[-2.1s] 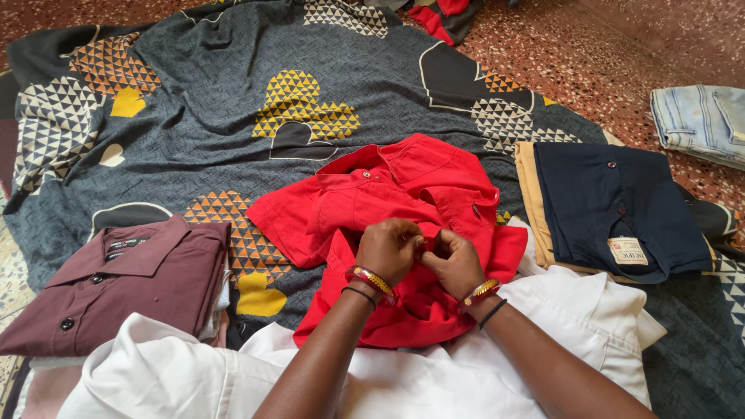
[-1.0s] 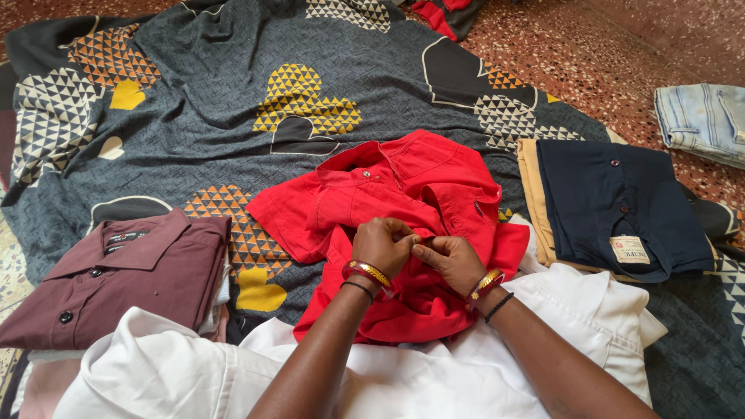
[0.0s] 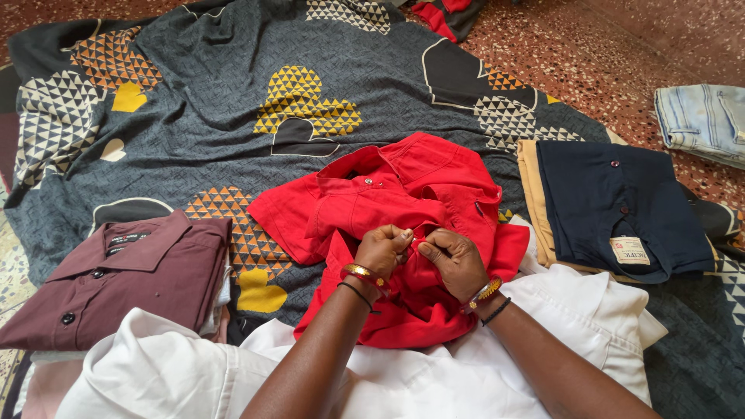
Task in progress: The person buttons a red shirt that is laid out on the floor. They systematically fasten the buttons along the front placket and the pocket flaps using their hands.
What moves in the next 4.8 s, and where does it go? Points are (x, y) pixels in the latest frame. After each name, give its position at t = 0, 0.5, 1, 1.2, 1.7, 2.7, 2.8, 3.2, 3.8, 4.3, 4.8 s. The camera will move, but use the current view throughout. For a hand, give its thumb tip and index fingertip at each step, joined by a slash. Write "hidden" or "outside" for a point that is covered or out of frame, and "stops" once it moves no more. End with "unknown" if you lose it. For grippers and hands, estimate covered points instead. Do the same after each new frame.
red button-up shirt: (411, 225) (411, 224) (409, 235) (412, 235) (408, 237) (404, 236) (405, 236) (402, 230) (413, 241) stops
left hand: (408, 232)/(407, 238) (411, 227)/(408, 232) (361, 217)/(351, 221) (372, 235)/(344, 225) (323, 194)/(320, 162) (383, 193)/(388, 184) (360, 191)/(362, 169) (447, 270)/(459, 263) (425, 225)/(421, 212) (410, 212)/(407, 199) (415, 227)/(408, 226)
right hand: (418, 247)/(423, 253) (412, 254)/(424, 241) (482, 215)/(477, 209) (515, 205)/(512, 201) (499, 211)/(510, 191) (437, 242)/(430, 219) (436, 239)/(431, 213) (457, 225)/(446, 229) (446, 238)/(435, 221) (454, 224)/(433, 217) (447, 228)/(439, 223)

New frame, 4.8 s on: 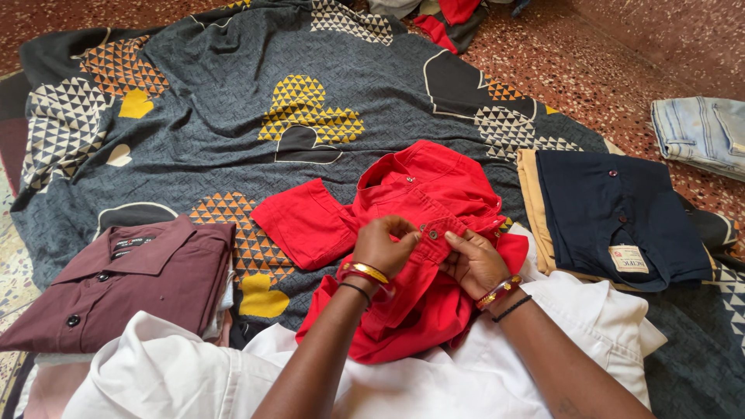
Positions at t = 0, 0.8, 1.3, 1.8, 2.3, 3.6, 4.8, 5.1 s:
left hand: (418, 233)/(411, 232) (415, 251)/(421, 242) (423, 247)/(423, 246) (422, 248)/(414, 246) (422, 244)/(416, 245) (416, 230)/(413, 234) (342, 192)/(301, 182) (415, 199)/(402, 199)
right hand: (450, 234)/(442, 229) (432, 247)/(432, 232) (434, 245)/(432, 236) (433, 248)/(428, 243) (433, 246)/(434, 237) (455, 231)/(453, 227) (454, 239)/(454, 224) (427, 249)/(450, 207)

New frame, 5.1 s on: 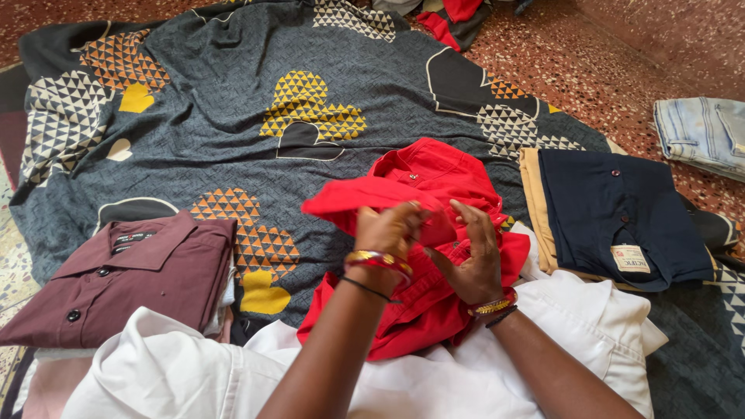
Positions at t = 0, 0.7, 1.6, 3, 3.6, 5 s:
red button-up shirt: (421, 242) (436, 242) (424, 243) (433, 249) (437, 252) (426, 244)
left hand: (417, 197)/(404, 198) (430, 249)/(438, 216) (397, 253)/(390, 257) (426, 240)/(415, 222) (435, 234)/(449, 220) (425, 241)/(423, 248)
right hand: (429, 249)/(454, 206) (463, 226)/(452, 218) (497, 211)/(491, 198) (468, 222)/(476, 207) (442, 241)/(443, 232) (431, 251)/(428, 244)

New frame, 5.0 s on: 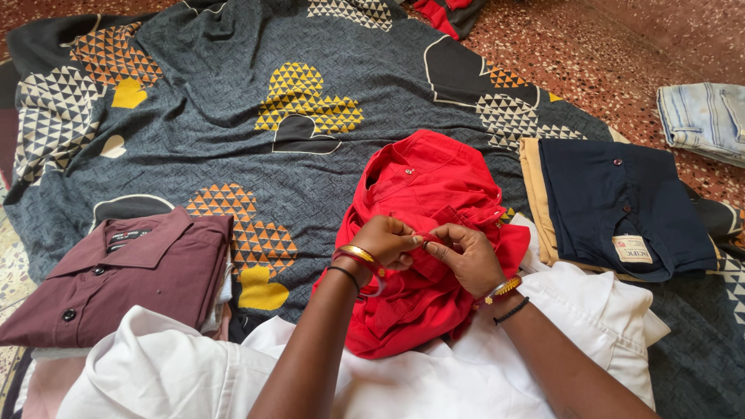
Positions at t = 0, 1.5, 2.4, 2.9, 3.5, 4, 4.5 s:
red button-up shirt: (424, 239) (420, 236) (441, 241) (428, 241) (430, 246) (426, 242) (411, 245)
left hand: (422, 236)/(421, 243) (416, 246)/(406, 239) (437, 228)/(438, 224) (426, 225)/(403, 221) (427, 228)/(426, 231) (420, 228)/(415, 228) (314, 181)/(280, 176)
right hand: (429, 246)/(425, 239) (426, 249)/(425, 244) (451, 227)/(447, 224) (448, 228)/(446, 221) (440, 237)/(440, 229) (444, 232)/(440, 223) (478, 225)/(495, 202)

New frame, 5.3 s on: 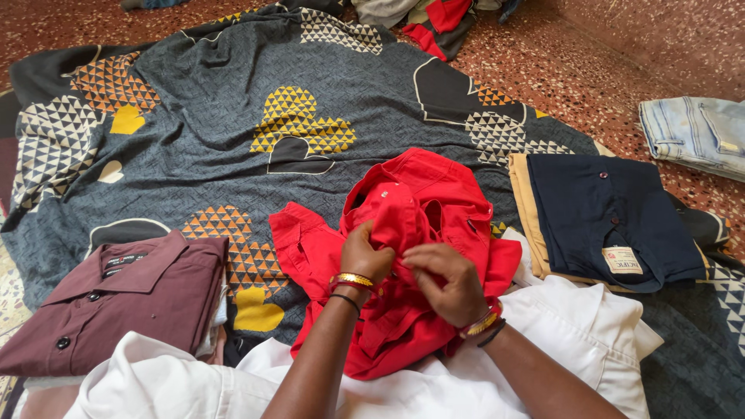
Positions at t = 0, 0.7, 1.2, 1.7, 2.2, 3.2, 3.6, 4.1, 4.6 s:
red button-up shirt: (402, 247) (391, 254) (398, 257) (401, 258) (405, 257) (414, 259) (415, 263) (412, 272) (409, 278)
left hand: (388, 247)/(388, 223) (284, 203)/(260, 176) (367, 295)/(376, 285) (358, 233)/(344, 202) (385, 300)/(407, 285) (400, 244)/(399, 226) (404, 242)/(406, 199) (405, 229)/(405, 220) (343, 212)/(349, 192)
right hand: (417, 270)/(408, 261) (433, 272)/(436, 242) (499, 224)/(532, 206) (477, 231)/(490, 200) (444, 257)/(438, 233) (463, 221)/(463, 217) (473, 229)/(464, 229) (510, 254)/(501, 263) (521, 275)/(533, 254)

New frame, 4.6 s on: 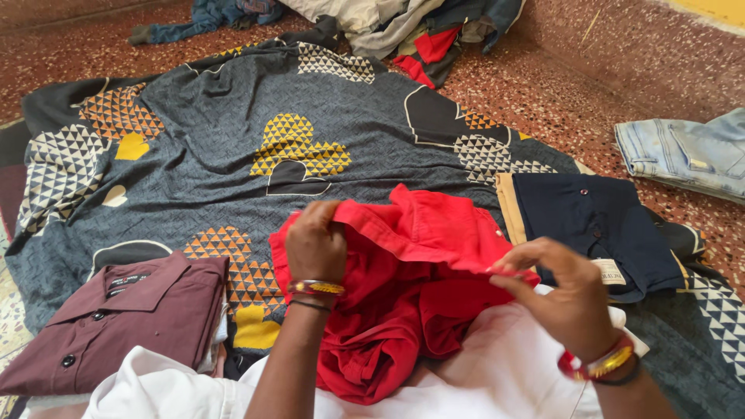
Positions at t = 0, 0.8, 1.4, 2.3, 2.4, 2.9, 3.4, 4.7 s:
red button-up shirt: (396, 282) (405, 289) (408, 291) (467, 290) (462, 293) (426, 301) (385, 311) (380, 277)
left hand: (334, 222)/(340, 203) (290, 237)/(294, 221) (279, 197)/(263, 122) (289, 224)/(262, 139) (269, 200)/(268, 121) (245, 186)/(268, 146) (303, 235)/(315, 208) (314, 242)/(326, 232)
right hand: (498, 275)/(507, 255) (594, 223)/(582, 220) (605, 210)/(582, 193) (679, 117)/outside (628, 129)/(695, 64) (611, 157)/(627, 129) (495, 222)/(490, 198) (469, 229)/(460, 200)

